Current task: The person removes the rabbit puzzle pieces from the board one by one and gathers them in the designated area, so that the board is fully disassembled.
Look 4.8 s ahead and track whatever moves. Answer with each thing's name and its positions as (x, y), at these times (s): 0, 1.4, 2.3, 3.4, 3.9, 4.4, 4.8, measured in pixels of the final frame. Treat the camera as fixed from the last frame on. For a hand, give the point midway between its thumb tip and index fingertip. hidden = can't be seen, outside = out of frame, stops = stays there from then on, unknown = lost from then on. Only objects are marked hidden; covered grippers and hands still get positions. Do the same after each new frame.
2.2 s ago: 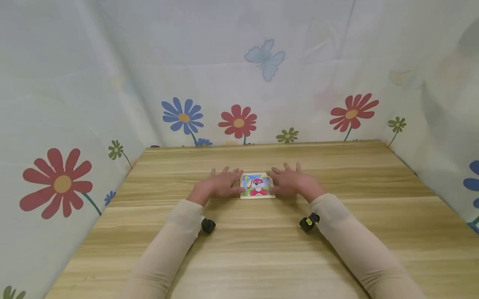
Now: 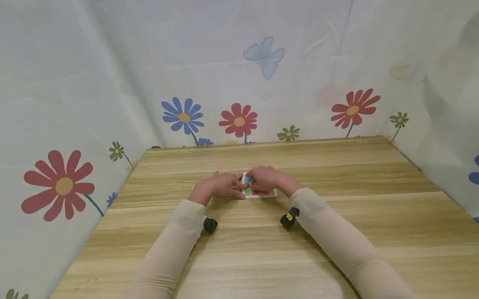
blue and green corner puzzle piece: (249, 179) (249, 176) (250, 174) (283, 172) stops
right hand: (245, 182) (246, 176) (246, 173) (278, 171) (278, 171) (278, 172) (269, 169)

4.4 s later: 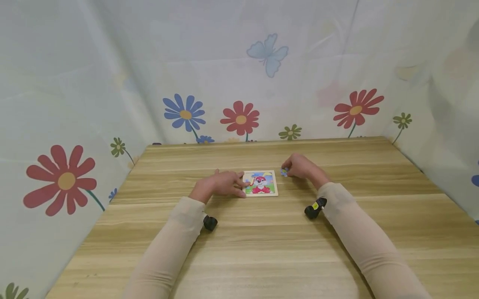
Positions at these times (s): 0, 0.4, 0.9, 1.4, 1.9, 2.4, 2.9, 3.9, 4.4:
blue puzzle piece with red patch: (259, 175) (259, 175) (259, 175) (256, 175) (256, 175) (256, 175) (256, 174) (258, 171) (283, 164)
right hand: (279, 171) (270, 168) (248, 176) (249, 176) (249, 176) (249, 176) (249, 176) (253, 170) (278, 163)

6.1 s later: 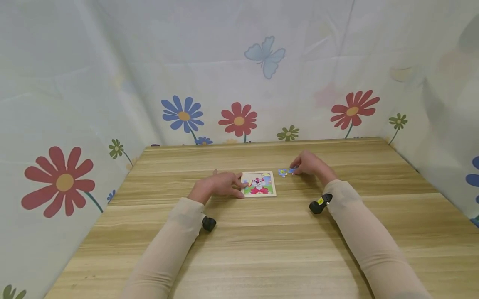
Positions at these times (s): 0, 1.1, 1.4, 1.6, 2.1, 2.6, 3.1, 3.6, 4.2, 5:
blue and yellow corner puzzle piece: (266, 175) (266, 175) (266, 175) (266, 175) (266, 175) (266, 173) (266, 173) (280, 165) (304, 166) (307, 171)
right hand: (286, 170) (258, 177) (258, 177) (258, 177) (257, 175) (257, 175) (256, 174) (270, 164) (296, 162) (299, 170)

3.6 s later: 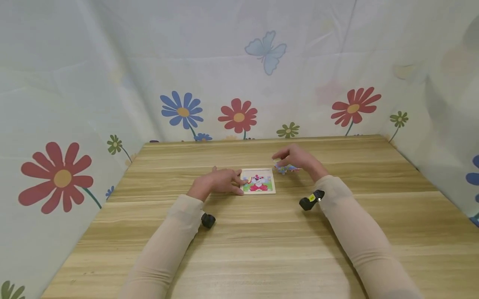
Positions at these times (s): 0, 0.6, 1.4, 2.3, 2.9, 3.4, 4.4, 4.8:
blue and yellow corner puzzle piece: (279, 162) (304, 163) (307, 168) stops
light blue edge puzzle piece: (246, 179) (246, 179) (246, 179) (246, 179) (246, 179) (247, 179) (246, 176) (260, 167)
right hand: (269, 161) (296, 160) (299, 167) (271, 169) (247, 179) (248, 179) (243, 173) (255, 167)

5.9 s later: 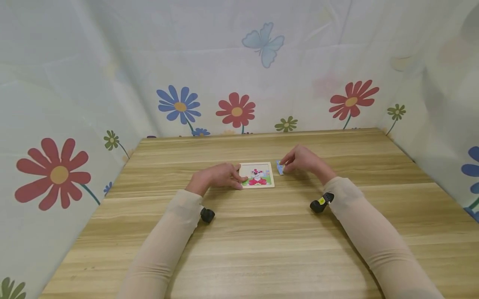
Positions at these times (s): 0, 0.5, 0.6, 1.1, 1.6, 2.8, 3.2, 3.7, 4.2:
right hand: (277, 167) (277, 169) (277, 169) (278, 170) (278, 171) (257, 168) (249, 172) stops

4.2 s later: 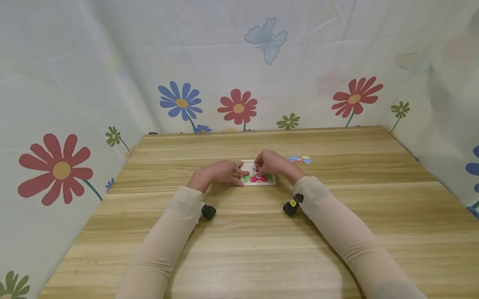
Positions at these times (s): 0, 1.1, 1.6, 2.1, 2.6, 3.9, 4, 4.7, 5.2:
rabbit face puzzle piece: (257, 169) (256, 167) (254, 167) (270, 155) (295, 155) (295, 168) (295, 168) (296, 170) hidden
right hand: (251, 170) (250, 169) (249, 168) (264, 155) (289, 154) (291, 167) (291, 167) (278, 164) (261, 170)

